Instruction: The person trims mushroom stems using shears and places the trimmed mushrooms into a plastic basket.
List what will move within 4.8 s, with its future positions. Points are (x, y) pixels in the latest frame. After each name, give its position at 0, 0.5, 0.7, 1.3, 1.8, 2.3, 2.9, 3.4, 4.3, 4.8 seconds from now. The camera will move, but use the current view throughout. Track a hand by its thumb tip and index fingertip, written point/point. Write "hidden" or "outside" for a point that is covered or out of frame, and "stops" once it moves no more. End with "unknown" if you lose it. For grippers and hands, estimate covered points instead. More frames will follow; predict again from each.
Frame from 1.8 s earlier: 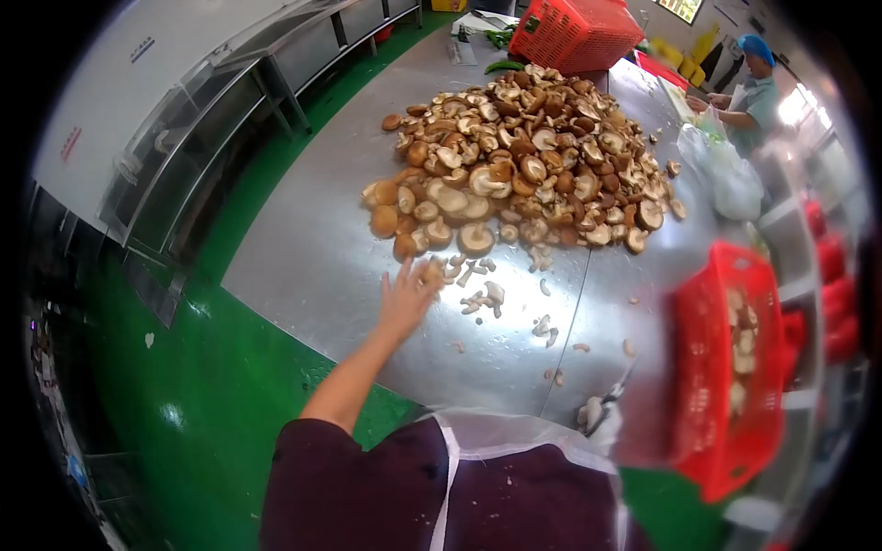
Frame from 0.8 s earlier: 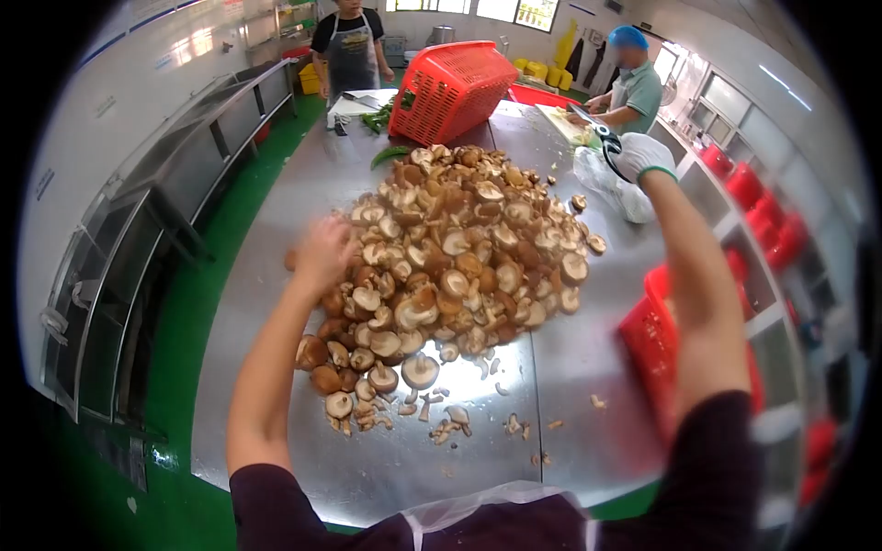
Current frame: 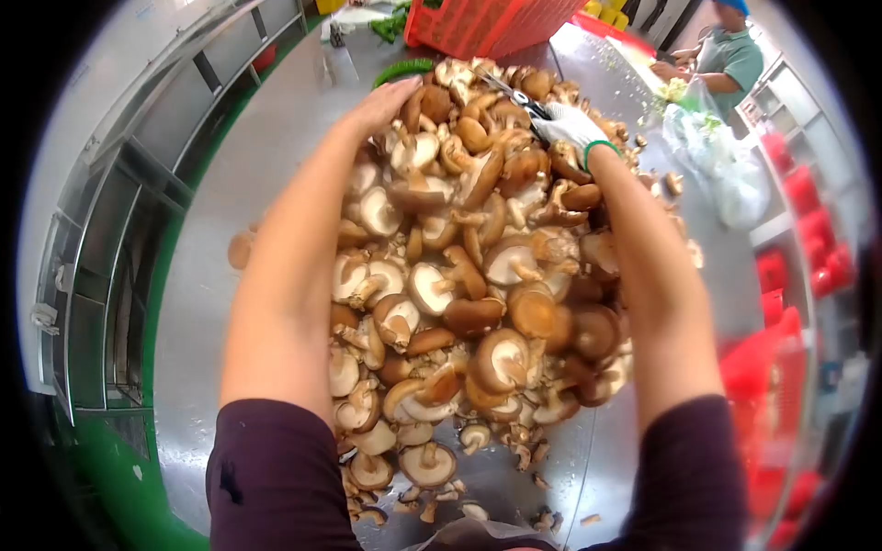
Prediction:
black and white shears: (521, 99) (511, 174) (496, 230) (506, 312) (709, 219) hidden hidden (768, 344) outside outside
pile of shiitake mushrooms: (475, 269) (476, 281) (468, 298) (457, 307) (483, 294) (499, 296) (452, 345) (403, 470) (479, 455) (522, 512)
left hand: (414, 82)/(410, 83) (433, 149)/(443, 160) (415, 193)/(428, 183) (379, 281)/(393, 261) (488, 117)/(483, 88) (515, 168)/(521, 143) (463, 354)/(470, 308) (210, 498)/(175, 469) outside/(459, 547) outside
right hand: (531, 119)/(544, 125) (522, 180)/(503, 181) (500, 230)/(499, 233) (515, 348)/(524, 329) (705, 221)/(707, 237) (626, 171)/(619, 162) (639, 313)/(640, 305) (785, 352)/(790, 333) outside outside

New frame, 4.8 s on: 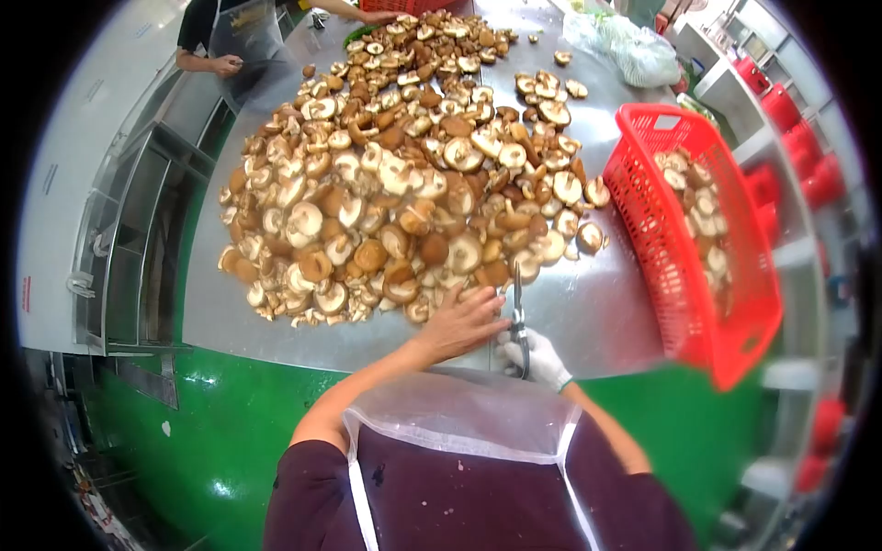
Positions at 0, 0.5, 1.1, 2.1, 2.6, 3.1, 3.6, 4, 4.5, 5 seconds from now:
black and white shears: (518, 317) (538, 302) (533, 330) (503, 324) (509, 330) (553, 329) (571, 327) (559, 334) (513, 321) (503, 319)
pile of shiitake mushrooms: (400, 193) (425, 179) stops
shiitake mushroom: hidden (471, 273) (492, 283) (462, 281) (469, 285) (525, 240) hidden hidden hidden hidden
shiitake mushroom: (525, 266) (525, 266) (525, 266) (525, 266) (525, 266) (525, 266) (532, 274) (510, 276) (471, 279) (468, 282)
left hand: (486, 332)/(504, 321) (470, 289)/(469, 278) (490, 284)/(490, 267) (469, 291)/(477, 287) (467, 294)/(476, 282) (525, 227)/(531, 231) (535, 275)/(539, 260) (520, 268)/(521, 265) (467, 287)/(470, 264) (469, 295)/(479, 276)
right hand: (507, 345)/(503, 339) (522, 325)/(517, 321) (520, 355)/(539, 349) (517, 352)/(525, 345) (509, 340)/(511, 341) (537, 337)/(538, 340) (550, 333)/(550, 335) (538, 342)/(544, 342) (522, 344)/(531, 338) (514, 340)/(527, 338)

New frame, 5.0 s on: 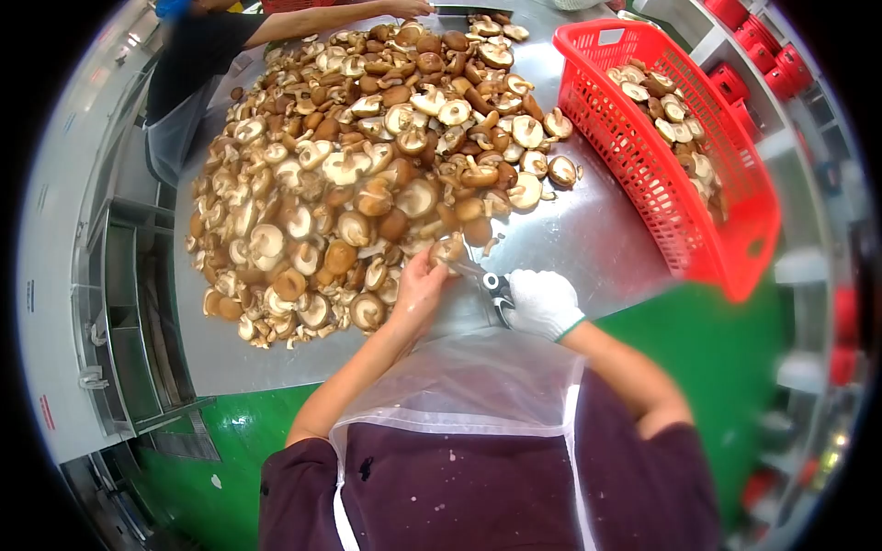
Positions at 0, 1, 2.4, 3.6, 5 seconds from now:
black and white shears: (491, 281) (562, 274) (506, 262) (489, 288) (563, 279)
shiitake mushroom: (445, 252) (694, 105) hidden hidden hidden
shiitake mushroom: hidden hidden (438, 221) (445, 269) (536, 172)
left hand: (447, 267)/(453, 243) (683, 76)/(666, 69) (428, 223)/(428, 192) (433, 279)/(448, 255) (543, 156)/(538, 148)
right hand: (507, 300)/(521, 295) (544, 285)/(549, 284) (516, 284)/(528, 278) (506, 304)/(522, 300) (545, 288)/(548, 290)

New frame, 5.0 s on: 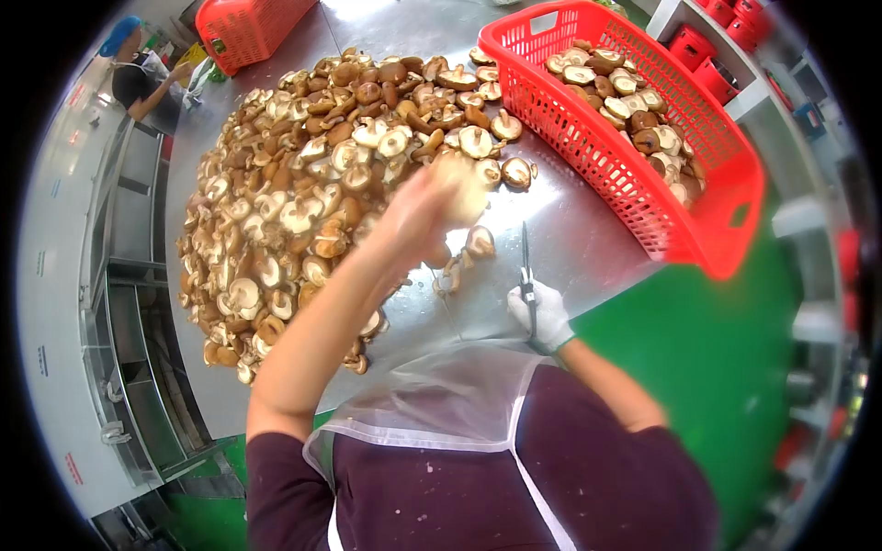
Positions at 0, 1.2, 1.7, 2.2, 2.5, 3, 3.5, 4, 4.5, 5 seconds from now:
black and white shears: (528, 285) (456, 293) (447, 298) (460, 296) (521, 273) (540, 276) (540, 273) (535, 269) (537, 269) (510, 286)
small shiitake mushroom: hidden (402, 264) (404, 264) (389, 282) (405, 280) hidden hidden hidden hidden hidden
shiitake mushroom: hidden hidden hidden hidden hidden hidden hidden hidden (377, 217) (349, 267)
left hand: (459, 176)/(462, 166) (399, 279)/(401, 249) (410, 279)/(403, 251) (380, 269)/(387, 264) (400, 263)/(409, 265) (493, 174)/(497, 141) (362, 205)/(358, 198) (403, 279)/(399, 261) (384, 245)/(376, 235) (332, 286)/(339, 270)
right hand: (510, 298)/(514, 299) (471, 312)/(489, 307) (460, 317)/(477, 310) (466, 316)/(488, 313) (511, 295)/(522, 300) (522, 286)/(526, 286) (527, 278)/(524, 290) (516, 287)/(518, 286) (517, 288)/(520, 286) (496, 300)/(502, 296)

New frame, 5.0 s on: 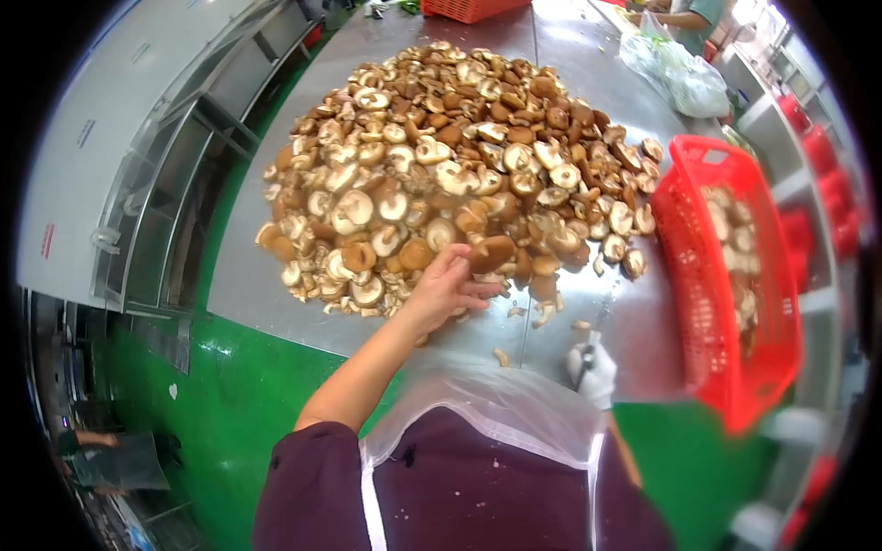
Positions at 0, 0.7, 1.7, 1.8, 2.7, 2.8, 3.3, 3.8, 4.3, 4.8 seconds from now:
black and white shears: (590, 349) (533, 323) (527, 316) (527, 315) (610, 362) (608, 363) (586, 348) (557, 351) (551, 319) (540, 322)
shiitake mushroom: (489, 253) (471, 275) (495, 284) (499, 289) hidden hidden hidden hidden hidden hidden
shiitake mushroom: hidden hidden hidden hidden hidden hidden (541, 251) (522, 279) (533, 282) (535, 286)
left hand: (465, 259)/(477, 250) (470, 293)/(470, 254) (496, 301)/(498, 263) (496, 304)/(502, 269) (584, 273)/(593, 260) (540, 282)/(542, 277) (545, 264)/(536, 251) (505, 255)/(530, 265) (515, 260)/(535, 256) (516, 269)/(525, 265)
right hand: (573, 353)/(578, 353) (541, 343)/(555, 336) (538, 336)/(551, 337) (538, 335)/(552, 340) (594, 364)/(595, 365) (598, 361)/(600, 362) (575, 356)/(581, 349) (548, 357)/(560, 345) (550, 343)/(562, 339) (540, 339)/(556, 347)

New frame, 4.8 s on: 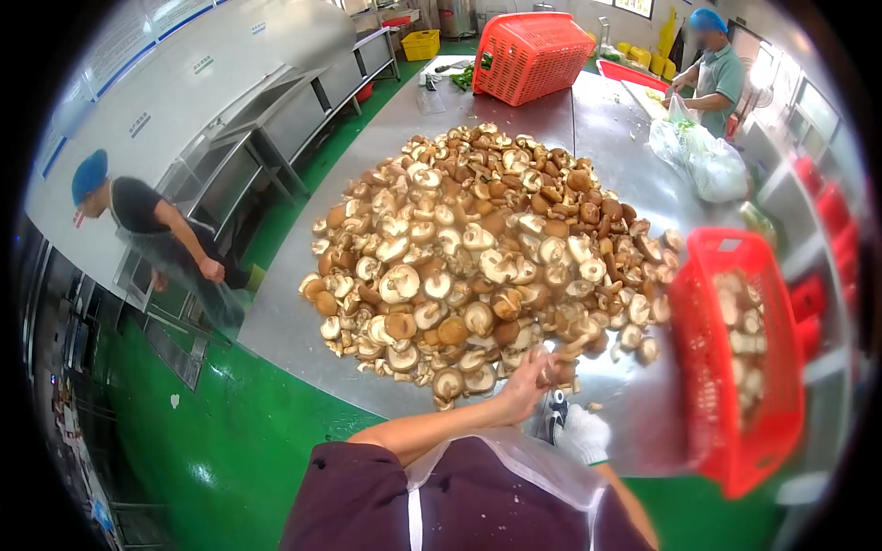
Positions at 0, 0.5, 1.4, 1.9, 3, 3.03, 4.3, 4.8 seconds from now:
black and white shears: (558, 401) (609, 438) (608, 438) (564, 409) (600, 438) (602, 438) (580, 408) (574, 411)
shiitake mushroom: (557, 369) (602, 344) hidden hidden hidden hidden hidden hidden
shiitake mushroom: hidden hidden (576, 329) (529, 367) (566, 357) (586, 344) hidden hidden
shiitake mushroom: hidden hidden hidden (598, 342) (598, 342) (598, 342) (568, 359) (568, 377)
left hand: (543, 353)/(550, 350) (605, 334)/(613, 332) (568, 327)/(582, 312) (525, 339)/(539, 344) (558, 321)/(570, 342) (585, 311)/(599, 332) (558, 372)/(567, 336) (558, 384)/(565, 356)
right hand: (556, 416)/(570, 424) (602, 430)/(596, 442) (591, 437)/(593, 437) (566, 429)/(575, 428) (583, 441)/(586, 447) (585, 441)/(587, 445) (577, 425)/(589, 430) (570, 431)/(580, 438)

